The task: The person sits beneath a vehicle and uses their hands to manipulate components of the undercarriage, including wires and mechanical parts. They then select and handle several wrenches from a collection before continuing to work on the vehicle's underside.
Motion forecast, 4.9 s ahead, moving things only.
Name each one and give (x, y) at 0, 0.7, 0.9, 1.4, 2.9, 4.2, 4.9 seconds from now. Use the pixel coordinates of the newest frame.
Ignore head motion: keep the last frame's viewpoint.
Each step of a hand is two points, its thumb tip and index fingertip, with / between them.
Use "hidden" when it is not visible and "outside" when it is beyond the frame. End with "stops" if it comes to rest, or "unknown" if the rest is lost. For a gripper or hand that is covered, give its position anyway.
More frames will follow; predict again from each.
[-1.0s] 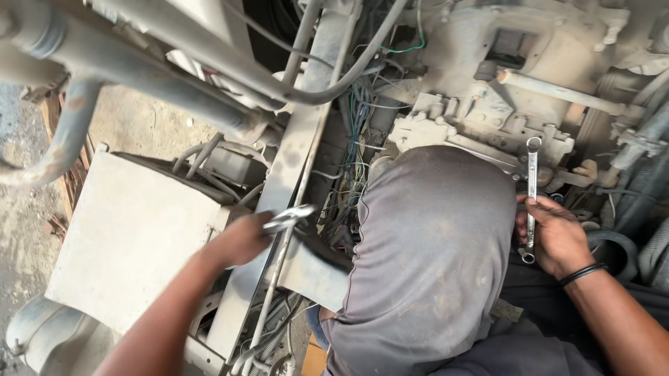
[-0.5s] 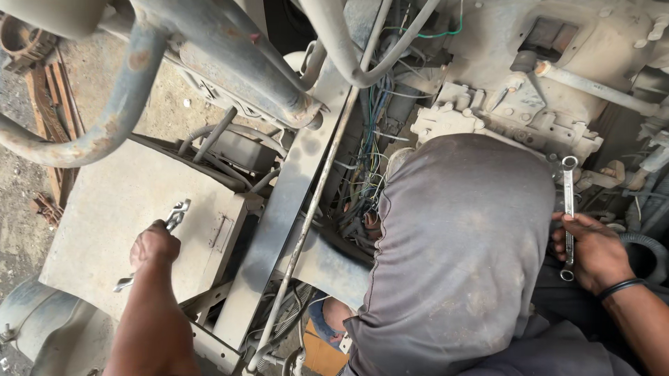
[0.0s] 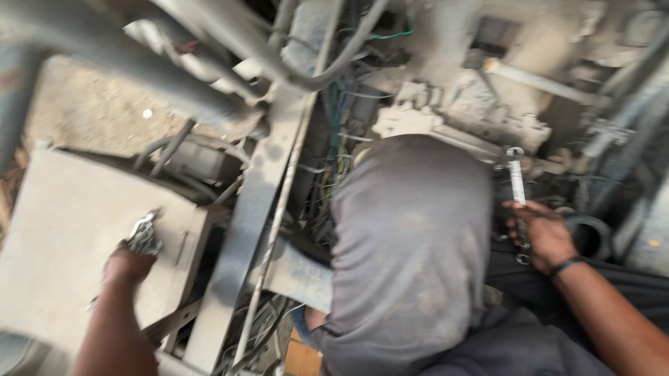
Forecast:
double-ended ring wrench: (520, 206) (509, 196) (508, 197) (508, 200) (491, 206) (489, 143) (481, 150)
left hand: (156, 256)/(127, 241) (294, 180)/(290, 167) (331, 157)/(325, 146) (406, 132)/(397, 125) (343, 166)/(341, 167) (338, 206)/(343, 209) (354, 220)/(352, 221)
right hand: (514, 207)/(506, 207) (509, 199)/(502, 198) (504, 197)/(498, 200) (503, 188)/(490, 205) (487, 196)/(475, 211) (520, 210)/(509, 223) (509, 210)/(500, 224)

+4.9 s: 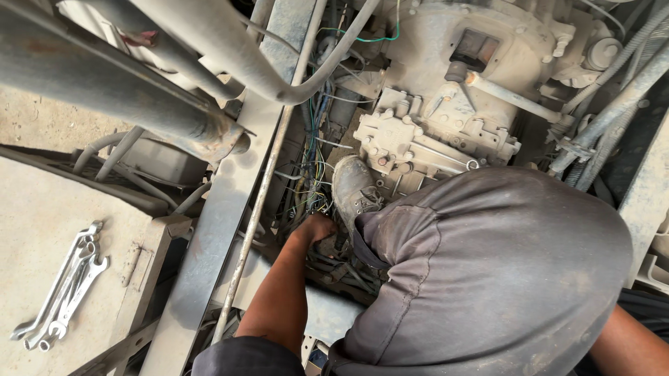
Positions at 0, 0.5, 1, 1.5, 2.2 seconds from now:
double-ended ring wrench: (473, 166) (503, 186) (539, 210) (591, 194) (601, 179)
small open-ended wrench: hidden hidden hidden (506, 90) outside
left hand: (336, 228)/(333, 229) (347, 252)/(342, 247) (250, 152)/(256, 144) (511, 70)/(494, 66) outside
right hand: (497, 229)/(487, 242) (482, 222)/(472, 235) (541, 193)/(516, 202) (590, 181)/(573, 182) (608, 167)/(583, 171)

